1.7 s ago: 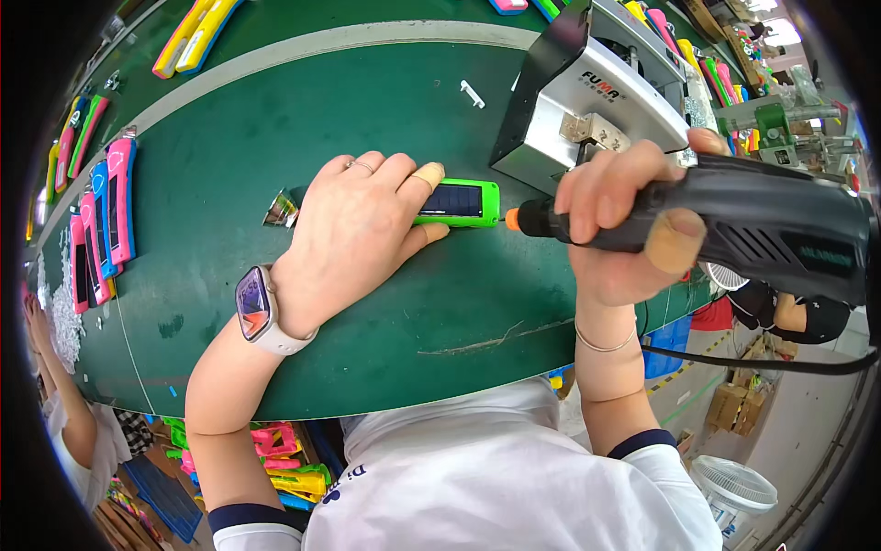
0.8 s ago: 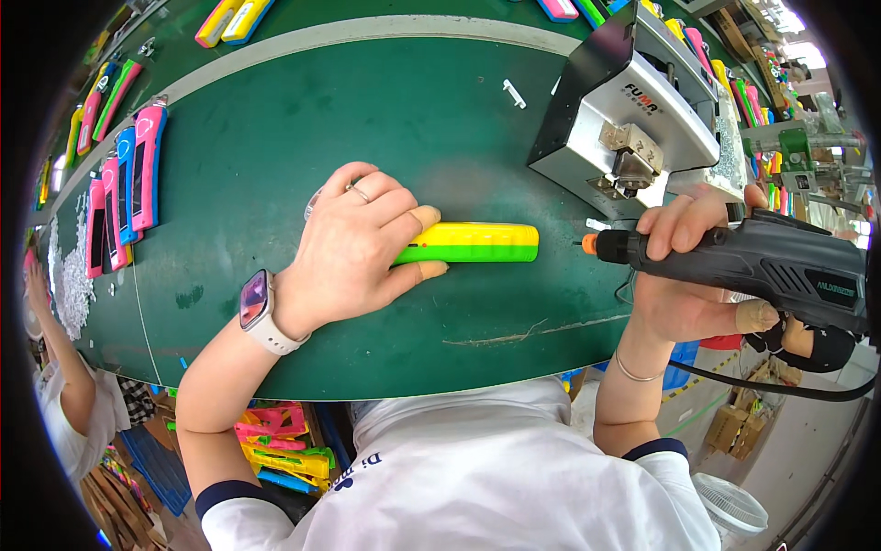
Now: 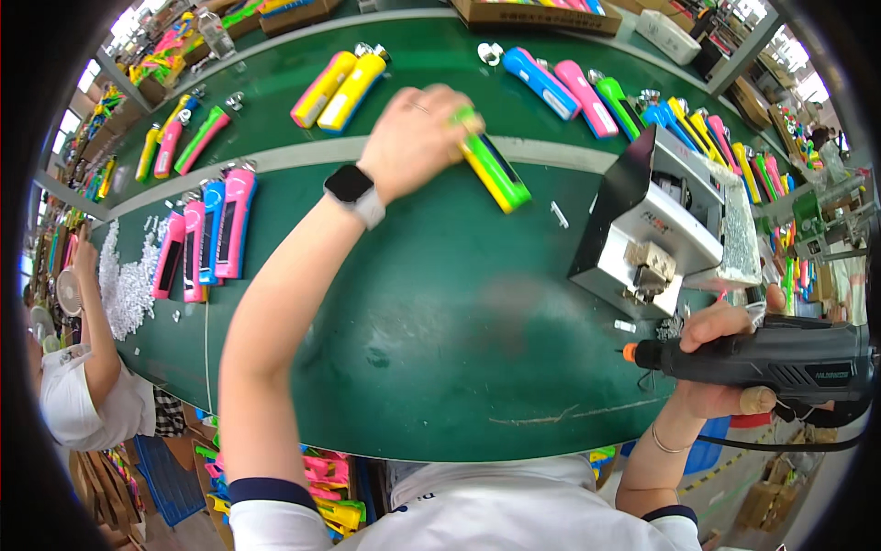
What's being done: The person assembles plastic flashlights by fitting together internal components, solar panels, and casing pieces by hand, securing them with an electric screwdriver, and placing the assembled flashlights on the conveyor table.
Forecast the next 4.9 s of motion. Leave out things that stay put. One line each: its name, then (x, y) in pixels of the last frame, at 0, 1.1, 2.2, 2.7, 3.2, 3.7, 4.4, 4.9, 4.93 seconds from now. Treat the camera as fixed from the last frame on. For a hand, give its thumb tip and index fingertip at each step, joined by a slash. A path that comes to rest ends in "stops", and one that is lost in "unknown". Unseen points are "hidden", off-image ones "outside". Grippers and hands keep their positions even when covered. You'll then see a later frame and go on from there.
black electric screwdriver: (764, 361) (735, 319) (749, 292) (702, 309) (730, 330) (749, 349) (733, 327) (702, 299) (702, 298)
green and yellow flashlight: (482, 158) (533, 97) stops
blue and yellow flashlight: (352, 91) (484, 313) (499, 296) (504, 297) (496, 297) (497, 297) (508, 296) (496, 295) (494, 297)
left hand: (452, 151)/(475, 122) (524, 346)/(539, 309) (507, 318)/(521, 270) (507, 319)/(522, 273) (537, 339)/(563, 296) (569, 350)/(583, 333) (492, 296)/(505, 246) (489, 315)/(498, 267) (489, 319)/(499, 271)
right hand: (767, 424)/(771, 276) (775, 361)/(739, 227) (803, 326)/(765, 217) (712, 329)/(676, 231) (778, 389)/(757, 259) (796, 412)/(791, 291) (770, 383)/(747, 248) (664, 341)/(646, 225) (685, 354)/(663, 233)

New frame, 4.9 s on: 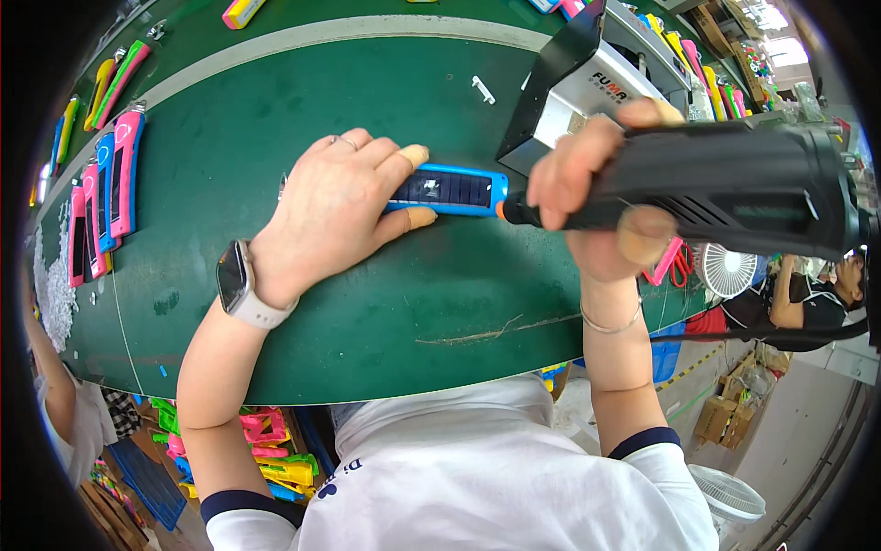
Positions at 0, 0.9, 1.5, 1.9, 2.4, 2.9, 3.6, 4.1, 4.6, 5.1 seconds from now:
black electric screwdriver: (702, 185) (721, 245) (807, 250) (807, 250) (807, 250) (782, 233) (728, 222) (704, 179) (756, 142) (709, 221)
blue and yellow flashlight: (413, 189) (411, 225) (413, 259) (403, 231) (392, 15) outside stops
pink and yellow flashlight: (244, 12) (244, 12) (244, 12) (244, 12) (244, 12) (349, 104) (407, 218) (406, 214) (415, 205) (424, 200)
left hand: (412, 219)/(420, 159) (389, 247)/(393, 201) (397, 287)/(394, 243) (390, 259)/(398, 201) (358, 21)/outside (408, 145)/(433, 92) (449, 262)/(470, 207) (456, 258)/(477, 205) (451, 228)/(476, 175) (435, 226)/(446, 173)
right hand: (689, 257)/(643, 95) (755, 315)/(746, 169) (439, 279)/(443, 236) (433, 256)/(436, 212) (637, 272)/(700, 255) (812, 262)/(812, 150) (773, 265)/(740, 118) (702, 284)/(666, 100) (825, 178)/(750, 63) (727, 349)/(690, 120)

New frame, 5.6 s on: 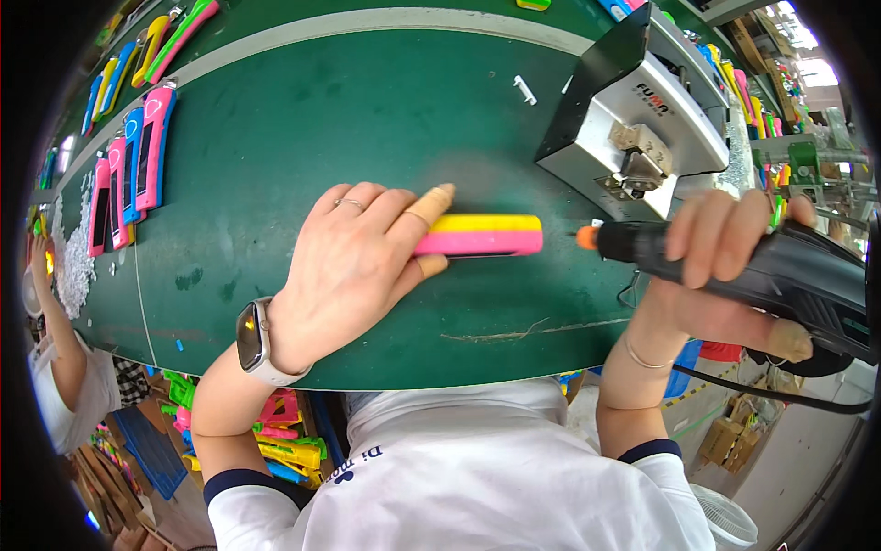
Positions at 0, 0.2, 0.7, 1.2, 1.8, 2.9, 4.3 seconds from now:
black electric screwdriver: (750, 264) (742, 242) (748, 236) (722, 233) (784, 267) (735, 227) (747, 235)
pink and yellow flashlight: (447, 236) (443, 248) (443, 177) outside stops
pink and blue flashlight: (154, 146) (154, 146) (154, 146) (154, 146) (181, 158) (447, 209) (457, 201)
left hand: (428, 264)/(441, 200) (427, 277)/(433, 221) (423, 203)/(427, 145) (284, 27)/outside (202, 146)/(161, 125) (482, 247)/(501, 201) (462, 228)/(477, 172)
right hand: (787, 395)/(806, 203) (797, 347)/(780, 159) (781, 331)/(759, 166) (758, 285)/(725, 165) (808, 384)/(826, 195) (755, 334)/(672, 125) (791, 330)/(748, 130)

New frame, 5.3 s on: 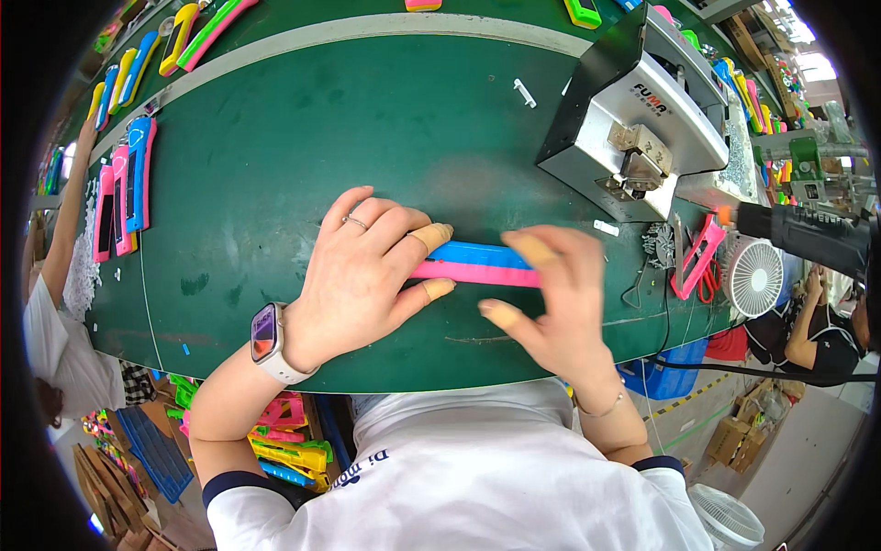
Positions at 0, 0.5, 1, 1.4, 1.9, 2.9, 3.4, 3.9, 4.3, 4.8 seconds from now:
black electric screwdriver: (805, 234) (805, 234) (805, 234) (805, 234) (794, 250) (783, 175) (734, 193) (785, 249) (759, 234) (727, 182)
pink and blue flashlight: (447, 262) (455, 263) (450, 199) outside stops
pink and green flashlight: (215, 29) (215, 29) (215, 29) (244, 17) (323, 91) (446, 214) (444, 212) (453, 188) stops
left hand: (436, 284)/(440, 235) (443, 274)/(455, 220) (421, 193)/(442, 154) (239, 45)/(212, 38) (426, 122)/(414, 63) (500, 253)/(514, 203) (503, 246)/(512, 200) (473, 227)/(491, 170) (479, 216)/(491, 162) (480, 213)/(491, 158)
right hand: (500, 302)/(527, 243) (487, 256)/(492, 242) (483, 254)/(492, 200) (784, 307)/(798, 245) (811, 288)/(799, 176) (817, 191)/(770, 91) (681, 216)/(656, 93) (816, 278)/(802, 155) (800, 270)/(768, 118) (656, 199)/(650, 91)

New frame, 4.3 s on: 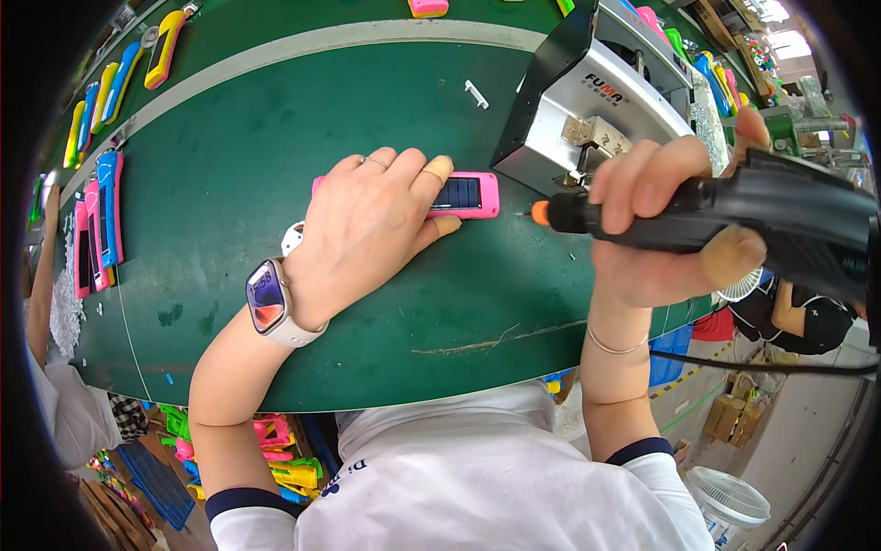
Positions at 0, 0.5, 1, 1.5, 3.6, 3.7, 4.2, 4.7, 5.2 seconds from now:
black electric screwdriver: (730, 218) (687, 165) (762, 194) (762, 194) hidden (692, 147) (718, 198) (670, 208) (773, 258)
pink and green flashlight: (409, 196) (406, 191) (412, 253) (414, 254) outside stops
yellow and pink flashlight: (164, 48) (164, 48) (164, 48) (164, 48) (385, 200) (390, 204) (379, 225) (385, 231) (393, 196)
left hand: (435, 224)/(441, 167) (435, 220)/(441, 164) (387, 288)/(379, 234) (394, 278)/(384, 238) (483, 243)/(490, 182) (487, 243)/(488, 187) (460, 261)/(463, 213) (456, 270)/(465, 220) (420, 233)/(431, 175)
right hand: (777, 254)/(731, 92) (602, 193)/(596, 76) (470, 287)/(487, 234) (428, 271)/(438, 231) unknown

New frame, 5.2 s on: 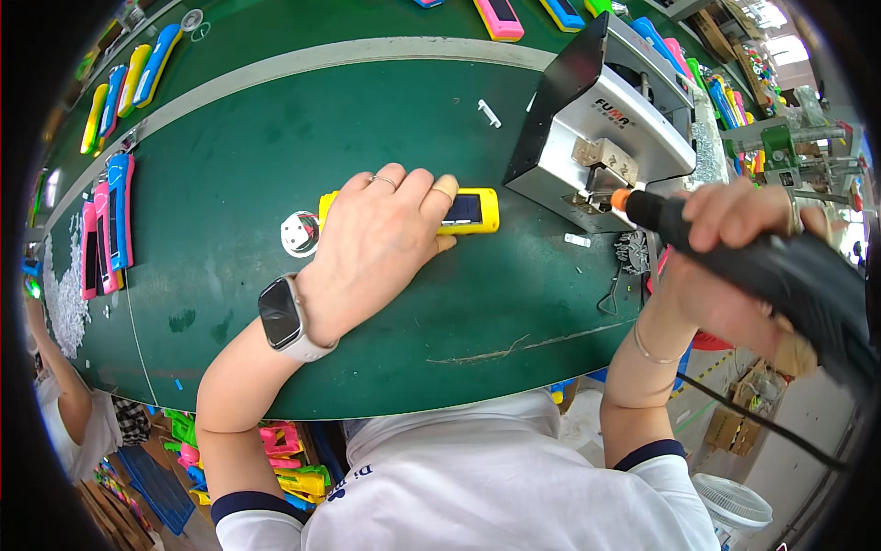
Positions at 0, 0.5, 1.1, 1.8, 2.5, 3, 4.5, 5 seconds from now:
black electric screwdriver: (764, 269) (710, 246) (707, 238) (719, 250) (713, 232) (790, 247) (782, 218) (739, 219)
yellow and pink flashlight: (409, 212) (409, 211) (408, 238) (399, 201) (396, 195) (396, 233) outside outside
yellow and blue flashlight: (157, 63) (157, 63) (157, 63) (157, 63) (157, 63) (157, 63) (417, 200) (418, 230)
left hand: (431, 247)/(443, 192) (430, 234)/(435, 180) (414, 261)/(423, 203) (388, 214)/(389, 162) (398, 223)/(393, 179) (403, 257)/(394, 208) (440, 249)/(449, 157) (458, 271)/(476, 217)
right hand: (798, 380)/(802, 182) (770, 352)/(732, 138) (761, 332)/(700, 133) (769, 336)/(723, 164) (734, 292)/(693, 155) (429, 250)/(430, 208) (807, 209)/(792, 128) (757, 221)/(718, 109)

